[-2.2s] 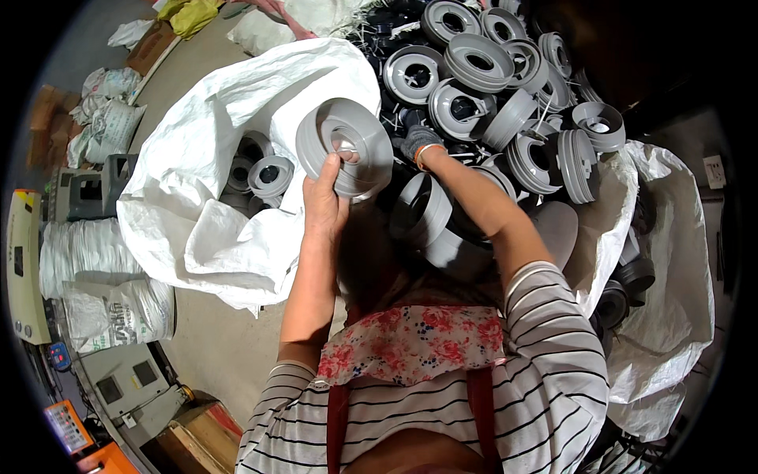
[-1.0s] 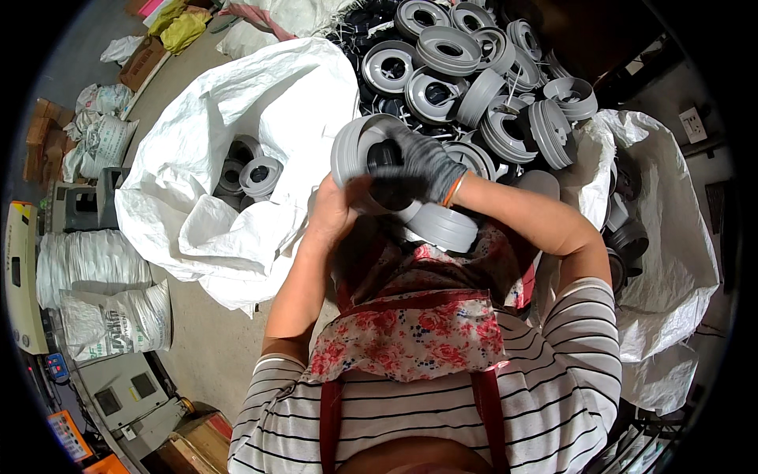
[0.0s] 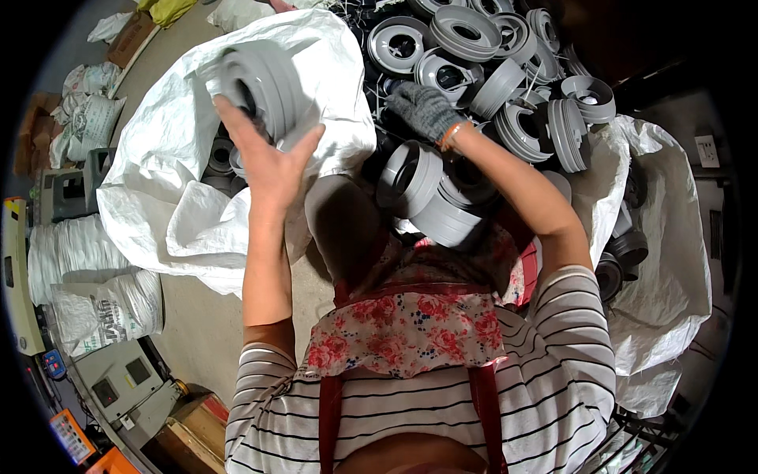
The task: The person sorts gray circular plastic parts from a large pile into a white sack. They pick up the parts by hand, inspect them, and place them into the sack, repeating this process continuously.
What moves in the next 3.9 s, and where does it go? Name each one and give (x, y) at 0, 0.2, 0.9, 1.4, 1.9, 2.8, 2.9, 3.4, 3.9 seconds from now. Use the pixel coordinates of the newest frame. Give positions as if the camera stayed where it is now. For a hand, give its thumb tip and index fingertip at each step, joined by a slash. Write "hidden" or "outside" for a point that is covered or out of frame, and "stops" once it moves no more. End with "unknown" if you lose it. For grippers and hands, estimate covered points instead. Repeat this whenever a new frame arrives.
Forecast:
gray plastic ring: (259, 92) (233, 116) (250, 131) (250, 131) (250, 131) hidden hidden hidden hidden
gray plastic ring: (409, 179) (412, 178) (379, 162) (391, 144) (389, 165) (249, 125) stops
gray plastic ring: (467, 178) (467, 178) (467, 178) (467, 178) (467, 178) (466, 157) (455, 140) (349, 143) (399, 144)
black plastic cap: (243, 97) (234, 117) hidden hidden hidden hidden hidden hidden hidden
black plastic cap: (390, 89) (394, 90) (456, 71) (408, 144) (398, 173) (249, 155) hidden hidden hidden
left hand: (319, 135)/(244, 100) (405, 197)/(379, 155) (395, 189)/(404, 183) (370, 150)/(385, 147) (370, 179)/(374, 175) (362, 174)/(332, 121) (392, 196)/(393, 146) (339, 152)/(350, 146) (376, 152)/(391, 147)
right hand: (390, 110)/(394, 103) (399, 119)/(389, 107) (469, 59)/(471, 70) (414, 122)/(418, 111) (397, 192)/(388, 148) (466, 128)/(464, 115) (457, 127)/(458, 108) (413, 137)/(411, 135) (403, 126)/(405, 113)

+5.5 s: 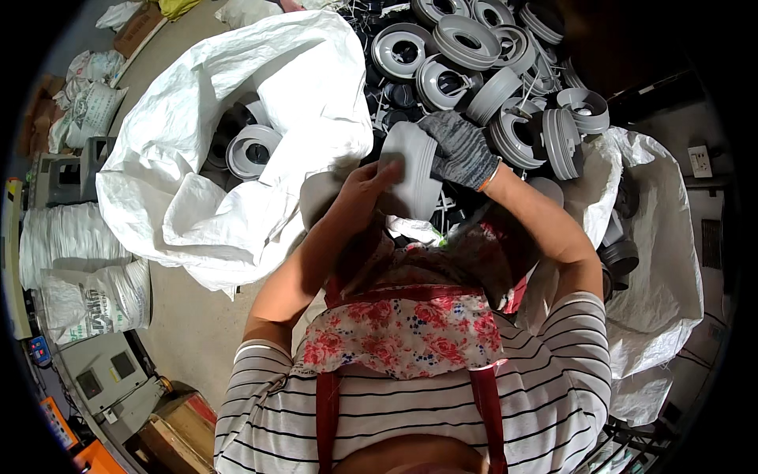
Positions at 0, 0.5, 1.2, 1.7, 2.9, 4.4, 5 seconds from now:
gray plastic ring: (400, 168) (392, 150) (392, 161) (356, 143) (378, 139) (370, 136) (270, 94)
gray plastic ring: (420, 172) (415, 151) (422, 159) (452, 155) (437, 204) stops
black plastic cap: hidden hidden hidden hidden (391, 128) (383, 139) (282, 144)
left hand: (392, 168)/(394, 168) (391, 152)/(398, 153) (373, 145)/(398, 158) (357, 157)/(355, 147) (355, 140)/(375, 138) (375, 161)/(363, 145) (302, 123)/(250, 100)
right hand: (433, 162)/(422, 125) (413, 162)/(436, 166) (410, 207)/(416, 190) (450, 158)/(466, 170) (409, 122)/(409, 94) (377, 153)/(392, 141) (374, 107)/(374, 104)

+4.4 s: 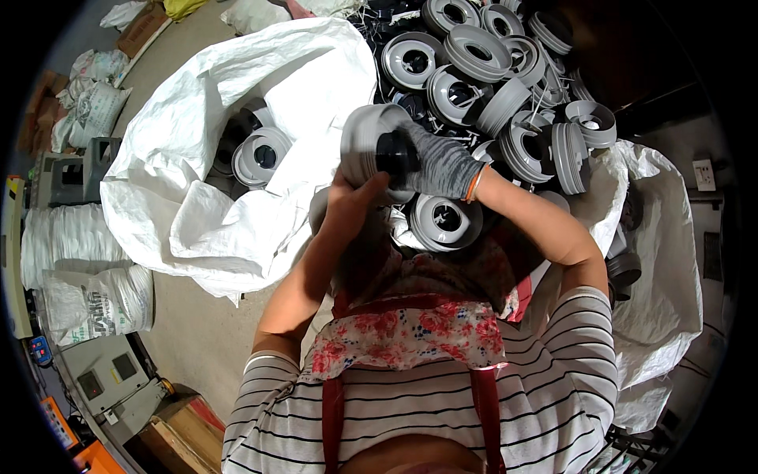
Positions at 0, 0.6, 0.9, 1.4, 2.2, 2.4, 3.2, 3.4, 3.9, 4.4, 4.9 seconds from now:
gray plastic ring: (381, 152) (280, 106) (249, 155) (249, 155) (249, 155) (249, 155) hidden hidden hidden hidden hidden
gray plastic ring: (412, 60) (412, 60) (412, 64) (389, 130) (399, 156) (392, 148) (260, 159) stops
gray plastic ring: (477, 53) (477, 53) (477, 53) (477, 53) (477, 53) (477, 53) (466, 55) (364, 117) (340, 141) (402, 156) (403, 174)
black plastic cap: (394, 154) (291, 156) (247, 161) (247, 161) (247, 161) (247, 161) hidden hidden hidden hidden hidden
black plastic cap: hidden hidden hidden (427, 174) (408, 159) (404, 154) (278, 159) (251, 162) stops
black plastic cap: hidden hidden hidden hidden hidden hidden hidden hidden hidden (410, 157) (407, 174)
left hand: (388, 179)/(375, 161) (314, 138)/(261, 113) (348, 146)/(328, 123) (396, 145)/(403, 155) (402, 181)/(403, 179) (400, 180)/(392, 169) (341, 137)/(326, 120) (359, 125)/(362, 120) (355, 152)/(349, 146) (395, 174)/(402, 179) (393, 179)/(404, 178)
right hand: (390, 171)/(404, 157) (385, 120)/(385, 116) (409, 100)/(411, 99) (440, 157)/(433, 152) (412, 172)/(415, 147) (408, 162)/(420, 169) (453, 83)/(454, 79) (411, 134)/(407, 130) (401, 142)/(400, 135) (413, 176)/(415, 132) (414, 204)/(400, 175)

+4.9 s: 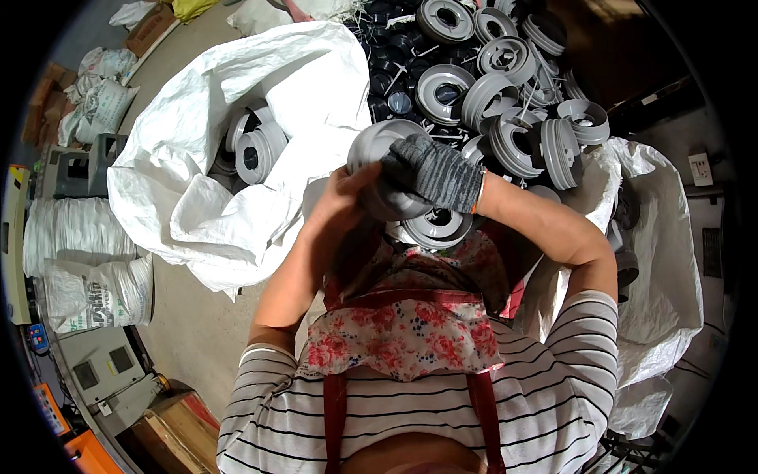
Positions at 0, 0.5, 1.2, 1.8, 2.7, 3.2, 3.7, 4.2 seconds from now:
gray plastic ring: (392, 168) (372, 150) (249, 107) stops
gray plastic ring: (447, 94) (447, 94) (395, 118) (379, 140) (402, 154) (294, 110) (244, 162) (244, 162)
gray plastic ring: (489, 102) (489, 102) (489, 102) (489, 102) (489, 102) (489, 102) (390, 110) (374, 135)
black plastic cap: (398, 169) (387, 155) (248, 110) stops
left hand: (379, 168)/(390, 169) (382, 170)/(373, 161) (383, 132)/(385, 135) (388, 135)/(384, 138) (394, 158)/(400, 165) (330, 135)/(253, 109) (387, 138)/(385, 126) (387, 139)/(380, 134)
right hand: (400, 194)/(388, 167) (377, 173)/(388, 137) (406, 164)/(409, 155) (411, 128)/(411, 126) (408, 162)/(416, 148) (428, 124)/(437, 137) (413, 154)/(407, 145) (419, 137)/(413, 121)

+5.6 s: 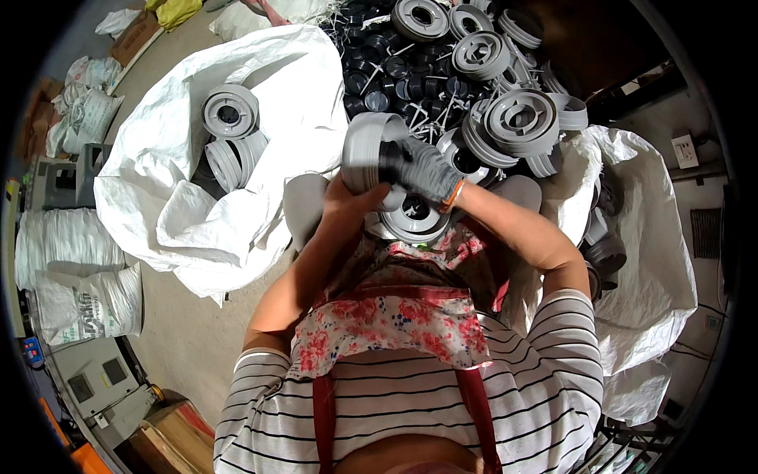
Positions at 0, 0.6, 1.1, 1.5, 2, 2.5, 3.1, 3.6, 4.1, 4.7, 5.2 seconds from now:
gray plastic ring: (415, 210) (400, 193) (364, 151) (363, 138) (376, 159) (373, 143) (249, 138) stops
gray plastic ring: (375, 159) (246, 139) (246, 139) (246, 139) (246, 139) (246, 139) hidden hidden hidden hidden hidden
gray plastic ring: (521, 121) (521, 121) (521, 121) (521, 121) (521, 121) (521, 121) (411, 163) (347, 124) (370, 129) (383, 149) (300, 113)
black plastic cap: (393, 161) (243, 140) (243, 140) (243, 140) (243, 140) (243, 140) hidden hidden hidden hidden hidden
black plastic cap: hidden hidden hidden (372, 137) (383, 161) (388, 155) (245, 139) stops
black plastic cap: hidden hidden hidden hidden hidden hidden hidden hidden (381, 134) (394, 152) (321, 154)
left hand: (382, 185)/(377, 175) (354, 171)/(326, 147) (356, 148)/(362, 153) (350, 143)/(357, 139) (357, 171)/(369, 170) (384, 188)/(379, 172) (396, 206)/(402, 154) (366, 140)/(350, 130) (346, 139)/(360, 139) (372, 164)/(377, 161) (324, 149)/(303, 126)
right hand: (385, 141)/(384, 166) (406, 179)/(410, 159) (426, 98)/(441, 93) (379, 145)/(376, 128) (394, 181)/(369, 144) (385, 147)/(390, 178) (422, 181)/(415, 168) (408, 84)/(413, 74) (373, 118)/(378, 108) (382, 165)/(387, 126) (413, 136)/(428, 118)

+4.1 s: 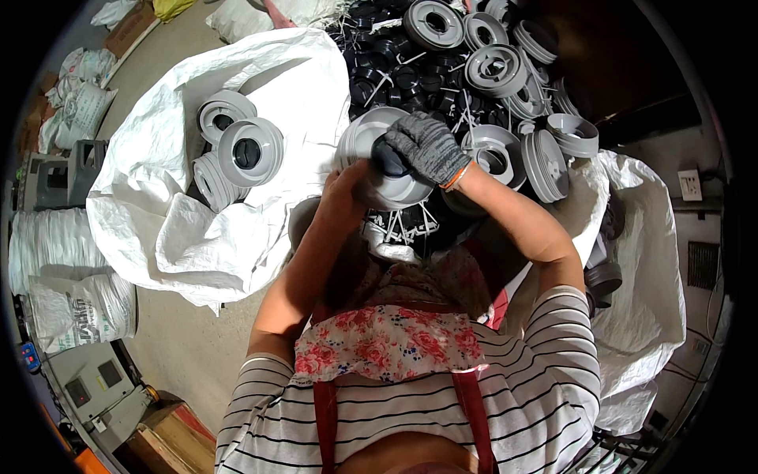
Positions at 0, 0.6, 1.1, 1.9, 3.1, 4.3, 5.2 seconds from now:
gray plastic ring: (384, 156) (396, 178) (309, 135) (210, 196) stops
gray plastic ring: (545, 165) (545, 165) (545, 165) (387, 148) (396, 167) (189, 134) (189, 134)
gray plastic ring: (491, 158) (491, 158) (491, 158) (491, 158) (491, 158) (385, 157) (405, 170)
black plastic cap: (392, 155) (407, 178) (331, 183) (205, 200) stops
black plastic cap: hidden hidden hidden hidden (405, 164) (187, 137) (187, 137)
left hand: (359, 166)/(373, 166) (388, 200)/(391, 193) (337, 183)/(314, 156) (392, 180)/(373, 153) (395, 198)/(395, 194) (382, 159)/(386, 157) (390, 183)/(398, 184)
right hand: (389, 144)/(393, 131) (399, 203)/(406, 160) (429, 166)/(445, 145) (418, 110)/(424, 101) (402, 178)/(409, 169) (435, 96)/(459, 92) (423, 197)/(402, 156)

